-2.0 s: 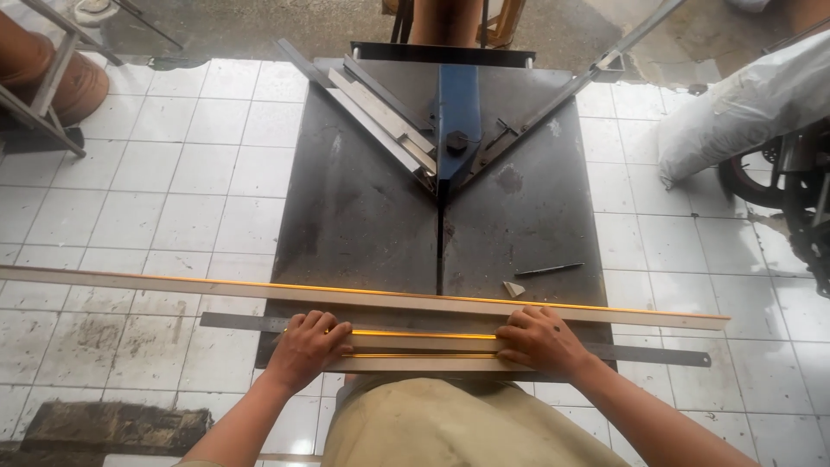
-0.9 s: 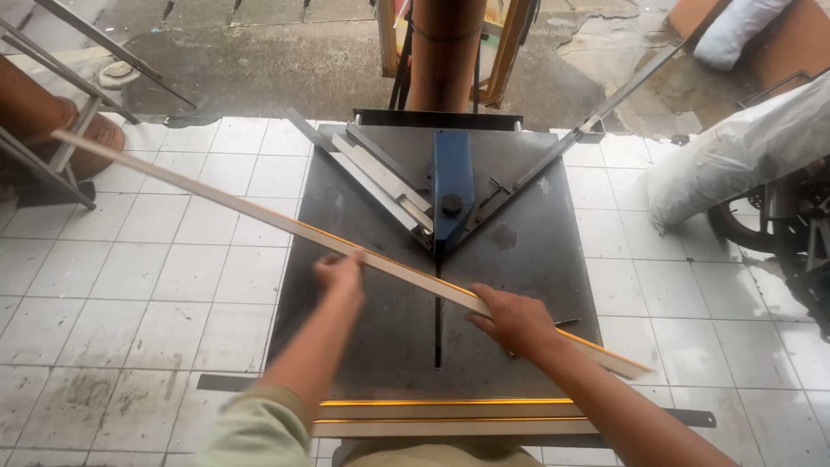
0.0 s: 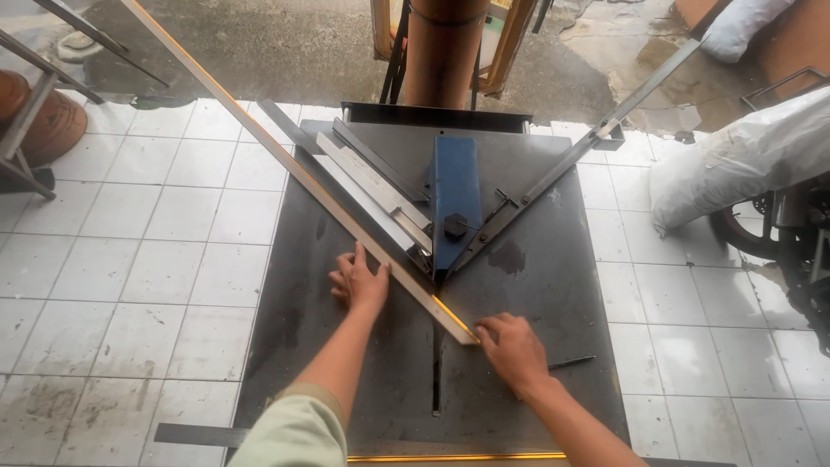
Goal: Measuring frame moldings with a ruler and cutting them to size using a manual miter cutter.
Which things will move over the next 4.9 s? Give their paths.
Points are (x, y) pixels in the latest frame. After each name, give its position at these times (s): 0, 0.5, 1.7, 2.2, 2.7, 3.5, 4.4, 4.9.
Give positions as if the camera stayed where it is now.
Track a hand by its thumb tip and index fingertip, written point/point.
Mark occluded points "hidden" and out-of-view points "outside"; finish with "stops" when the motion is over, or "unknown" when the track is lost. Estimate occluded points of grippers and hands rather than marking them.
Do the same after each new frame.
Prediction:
long gold-edged frame molding: (298, 175) (312, 178) (304, 159) (309, 164) (314, 168) (325, 148) (316, 168) (310, 152)
small gold-edged molding offcut: hidden hidden hidden hidden hidden (465, 291) (504, 372) (601, 283)
small triangular molding scrap: (521, 381) (521, 381) (521, 381) (521, 381) (521, 381) (521, 381) (518, 395) (600, 312)
left hand: (386, 267)/(361, 246) (406, 270)/(379, 238) (401, 290)/(396, 255) (391, 301)/(395, 254) (391, 304)/(399, 256) (394, 264)/(399, 222) (389, 291)/(396, 257) (389, 289)/(401, 253)
right hand: (479, 330)/(476, 324) (496, 290)/(502, 270) (503, 287)/(504, 273) (504, 293)/(503, 273) (504, 299)/(503, 273) (498, 263)/(496, 238) (527, 399)/(528, 377) (605, 301)/(598, 302)

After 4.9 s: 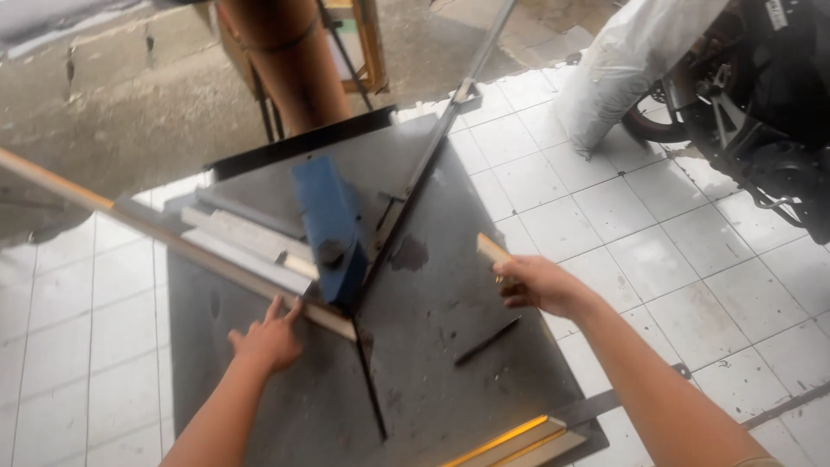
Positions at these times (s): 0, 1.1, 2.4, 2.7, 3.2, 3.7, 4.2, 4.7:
long gold-edged frame molding: (169, 240) (212, 239) (29, 328) outside hidden hidden (358, 343) (454, 384)
left hand: (295, 345)/(299, 302) (302, 329)/(300, 303) (209, 260)/(189, 256) outside/(156, 24) unknown
right hand: (494, 271)/(494, 273) (512, 205)/(501, 208) (467, 143)/(474, 56) outside unknown

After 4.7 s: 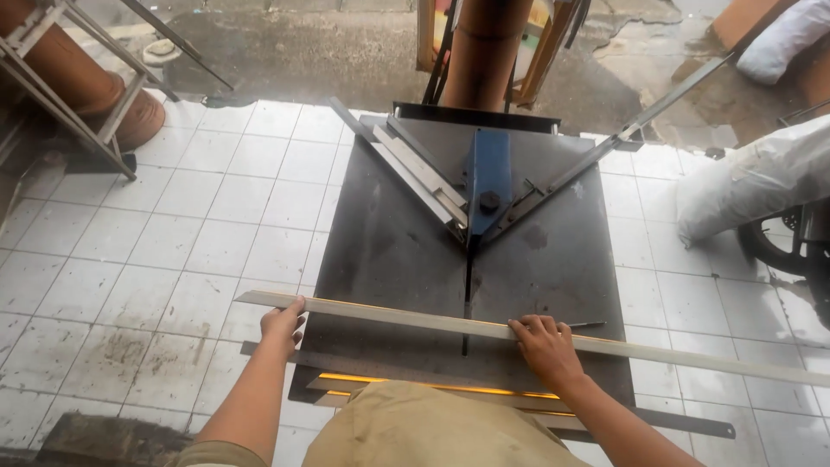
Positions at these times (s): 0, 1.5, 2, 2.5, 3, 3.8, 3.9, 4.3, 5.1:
long gold-edged frame molding: (545, 337) (521, 334) (558, 337) (540, 332) (433, 294) (437, 282) (437, 282) (437, 281) (502, 301)
steel ruler: (486, 385) (486, 334) (474, 332) (470, 325) (417, 295) (420, 284) (420, 284) (420, 284) (454, 294)
black pen: (581, 326) (581, 326) (552, 331) (577, 279) (473, 293) (494, 292) (496, 292) (497, 294) (445, 235)
left hand: (303, 298)/(296, 305) (276, 307)/(270, 318) (257, 303)/(274, 303) (245, 281)/(267, 283) (258, 252)/(292, 257) (274, 239)/(308, 245) (273, 239)/(309, 245) (277, 241)/(301, 236) (257, 241)/(289, 238)
right hand: (521, 342)/(511, 320) (494, 347)/(482, 326) (560, 320)/(553, 314) (557, 286)/(561, 282) (438, 302)/(460, 312) (454, 295)/(473, 306) (456, 295)/(472, 306) (457, 295)/(469, 309) (441, 241)/(430, 228)

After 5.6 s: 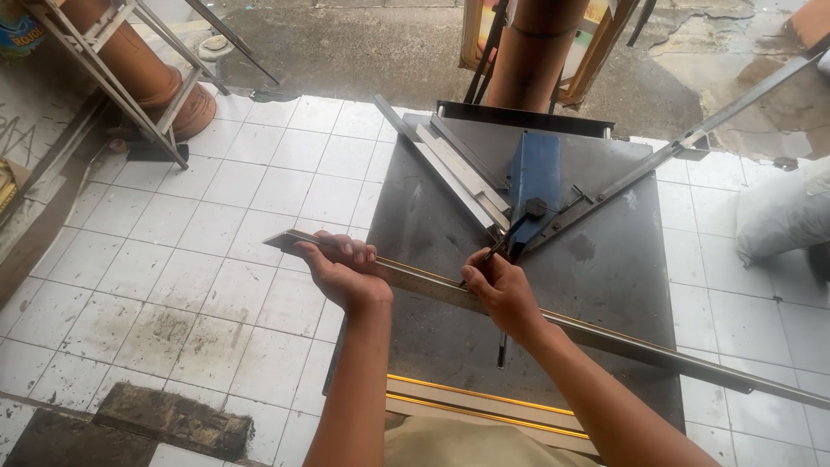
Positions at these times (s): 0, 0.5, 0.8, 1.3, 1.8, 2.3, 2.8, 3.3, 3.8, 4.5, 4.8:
long gold-edged frame molding: (551, 320) (551, 317) (551, 317) (551, 318) (551, 320) (566, 333) (571, 345) (569, 345) (584, 347) (603, 342) (621, 316)
steel ruler: (506, 310) (509, 309) (509, 309) (507, 311) (507, 312) (508, 323) (532, 347) (531, 356) stops
black pen: (499, 245) (495, 243) (494, 243) (494, 245) (492, 247) (509, 308) (520, 368) (481, 374) stops
left hand: (297, 245)/(328, 240) (298, 245)/(330, 235) (298, 246)/(331, 237) (296, 248)/(329, 239) (296, 249)/(329, 240) (296, 268)/(320, 262) (332, 311)/(306, 328) (412, 337)/(411, 325) (403, 323)/(405, 305) (410, 322)/(408, 308) (436, 312)/(438, 301)
right hand: (466, 268)/(463, 273) (466, 267)/(461, 272) (466, 267)/(462, 272) (464, 269)/(461, 274) (463, 270)/(461, 275) (490, 308)/(487, 306) (514, 352)/(500, 343) (499, 387)/(508, 384) (543, 343)/(539, 331) (560, 342)/(553, 326) (611, 323)/(603, 307)

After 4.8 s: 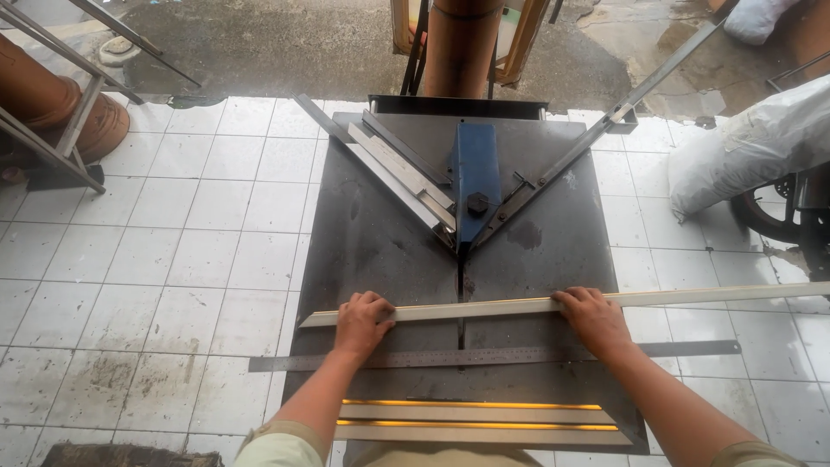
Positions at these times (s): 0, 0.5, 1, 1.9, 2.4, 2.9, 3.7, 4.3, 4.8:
long gold-edged frame molding: (571, 302) (572, 287) (566, 276) (561, 271) (566, 242) (638, 267) (617, 271) (520, 353) (502, 355)
short gold-edged molding piece: hidden hidden hidden hidden hidden (388, 259) (383, 311) (383, 311) (373, 315)
left hand: (390, 323)/(390, 312) (405, 291)/(408, 285) (410, 274)/(421, 268) (416, 270)/(418, 265) (418, 244)/(417, 238) (415, 272)/(416, 265) (402, 264)/(428, 267) (370, 329)/(355, 321) (394, 352)/(392, 349)
right hand: (563, 309)/(554, 294) (541, 291)/(533, 280) (527, 277)/(514, 261) (521, 269)/(513, 263) (518, 240)/(511, 237) (517, 268)/(511, 262) (447, 285)/(432, 267) (442, 374)/(438, 358) (442, 317)/(437, 309)

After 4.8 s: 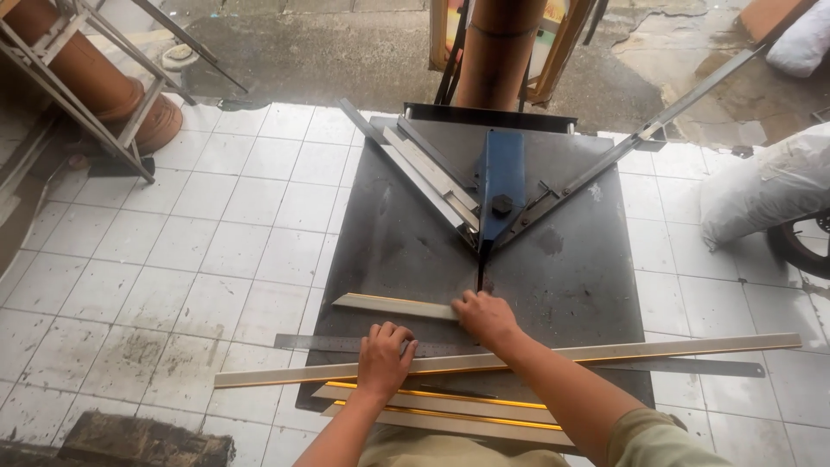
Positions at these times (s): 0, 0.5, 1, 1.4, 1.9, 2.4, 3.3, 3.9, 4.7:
short gold-edged molding piece: (396, 306) (541, 252) (545, 262) (531, 234) (528, 232) (526, 236) (527, 201) (527, 232) (525, 233)
left hand: (414, 343)/(412, 340) (485, 307)/(483, 294) (474, 303)/(468, 286) (433, 270)/(427, 244) (435, 271)/(428, 245) (434, 271)/(428, 245) (435, 235)/(433, 214) (432, 265)/(428, 242) (433, 264)/(428, 243)
right hand: (462, 315)/(458, 307) (495, 297)/(482, 290) (529, 278)/(532, 281) (518, 254)/(550, 237) (514, 264)/(523, 242) (513, 272)/(519, 245) (520, 240)/(518, 212) (521, 256)/(520, 240) (521, 252)/(515, 237)

